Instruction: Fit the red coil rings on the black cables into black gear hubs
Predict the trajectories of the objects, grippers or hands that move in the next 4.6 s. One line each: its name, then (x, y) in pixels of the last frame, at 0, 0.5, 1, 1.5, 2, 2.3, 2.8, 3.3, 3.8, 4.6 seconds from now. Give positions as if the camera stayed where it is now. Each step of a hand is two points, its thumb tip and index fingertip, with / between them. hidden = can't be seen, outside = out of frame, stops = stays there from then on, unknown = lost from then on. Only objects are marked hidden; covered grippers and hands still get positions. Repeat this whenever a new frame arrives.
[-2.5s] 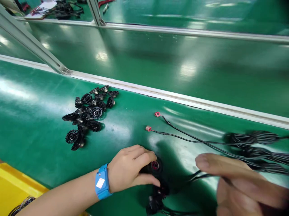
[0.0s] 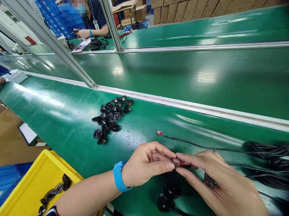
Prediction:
red coil ring on black cable: (177, 162) (177, 164) (178, 164) (178, 166) (175, 163) (175, 163) (255, 149) (197, 149) (165, 149) (163, 154)
black gear hub: hidden hidden hidden hidden hidden hidden hidden hidden (160, 148) (161, 154)
left hand: (177, 168)/(173, 158) (176, 168)/(173, 159) (177, 167)/(173, 159) (176, 169)/(173, 161) (179, 168)/(174, 157) (179, 171)/(175, 159) (121, 129)/(119, 116) (134, 140)/(139, 135) (169, 160)/(167, 142) (169, 166)/(173, 137)
right hand: (181, 169)/(176, 157) (181, 170)/(177, 160) (189, 170)/(182, 164) (188, 169)/(184, 166) (187, 169)/(181, 159) (189, 170)/(182, 164) (244, 145)/(242, 159) unknown

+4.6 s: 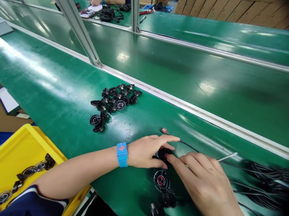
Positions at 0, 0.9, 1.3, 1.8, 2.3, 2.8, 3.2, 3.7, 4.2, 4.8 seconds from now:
red coil ring on black cable: (167, 156) (170, 165) (169, 162) (169, 161) (171, 163) (170, 162) (168, 162) (169, 163) (169, 162) (170, 165)
black gear hub: (163, 155) (169, 163) (168, 161) (167, 161) (170, 163) (168, 161) (166, 162) (167, 164) (166, 163) (168, 166)
left hand: (169, 169)/(181, 140) (170, 175)/(169, 166) (170, 174)/(165, 167) (170, 175)/(167, 166) (170, 176)/(169, 163) (169, 175)/(168, 166) (169, 174)/(167, 167) (166, 172)/(166, 168) (164, 168)/(167, 168) (165, 165)/(167, 169)
right hand: (182, 165)/(170, 156) (178, 183)/(171, 172) (181, 184)/(171, 170) (192, 181)/(173, 169) (188, 173)/(180, 165) (180, 180)/(173, 167) (188, 180)/(171, 168) (193, 183)/(173, 172) (193, 182)/(173, 170) (180, 164)/(177, 159)

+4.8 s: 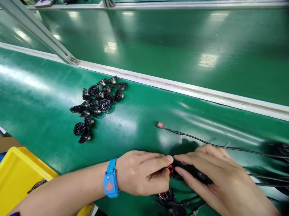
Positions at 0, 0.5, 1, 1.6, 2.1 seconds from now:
red coil ring on black cable: (171, 169) (170, 168) (171, 166) (166, 161) (167, 160)
black gear hub: (169, 170) (169, 169) (169, 167) (164, 161) (165, 161)
left hand: (165, 169)/(168, 174) (166, 172)/(168, 175) (167, 175)/(169, 171) (166, 173)/(166, 155) (166, 173)/(166, 157)
right hand: (183, 167)/(178, 160) (178, 165)/(180, 166) (177, 165)/(177, 162) (178, 167)/(171, 161) (183, 166)/(172, 160)

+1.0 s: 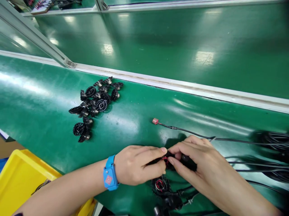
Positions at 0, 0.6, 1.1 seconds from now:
red coil ring on black cable: (165, 159) (160, 154) (162, 154)
black gear hub: (163, 160) (159, 154) (159, 155)
left hand: (162, 167)/(164, 164) (161, 166)/(160, 148) (161, 166)/(160, 150)
right hand: (171, 157)/(172, 155) (171, 159)/(164, 154) (176, 158)/(166, 153)

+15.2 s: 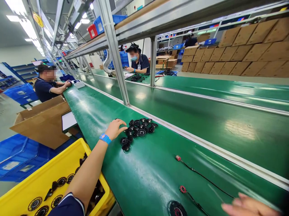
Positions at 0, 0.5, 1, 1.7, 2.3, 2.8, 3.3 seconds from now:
red coil ring on black cable: (183, 190) (183, 190) (188, 188) (197, 186) (189, 181) (191, 184) (194, 186)
black gear hub: hidden hidden hidden (175, 166) (178, 179) (182, 183) (183, 183)
left hand: (126, 126)/(124, 124) (134, 133)/(132, 132) (186, 178)/(191, 177) (187, 189)/(183, 168) (184, 196)/(179, 174) (193, 202)/(190, 176) (192, 199)/(189, 177)

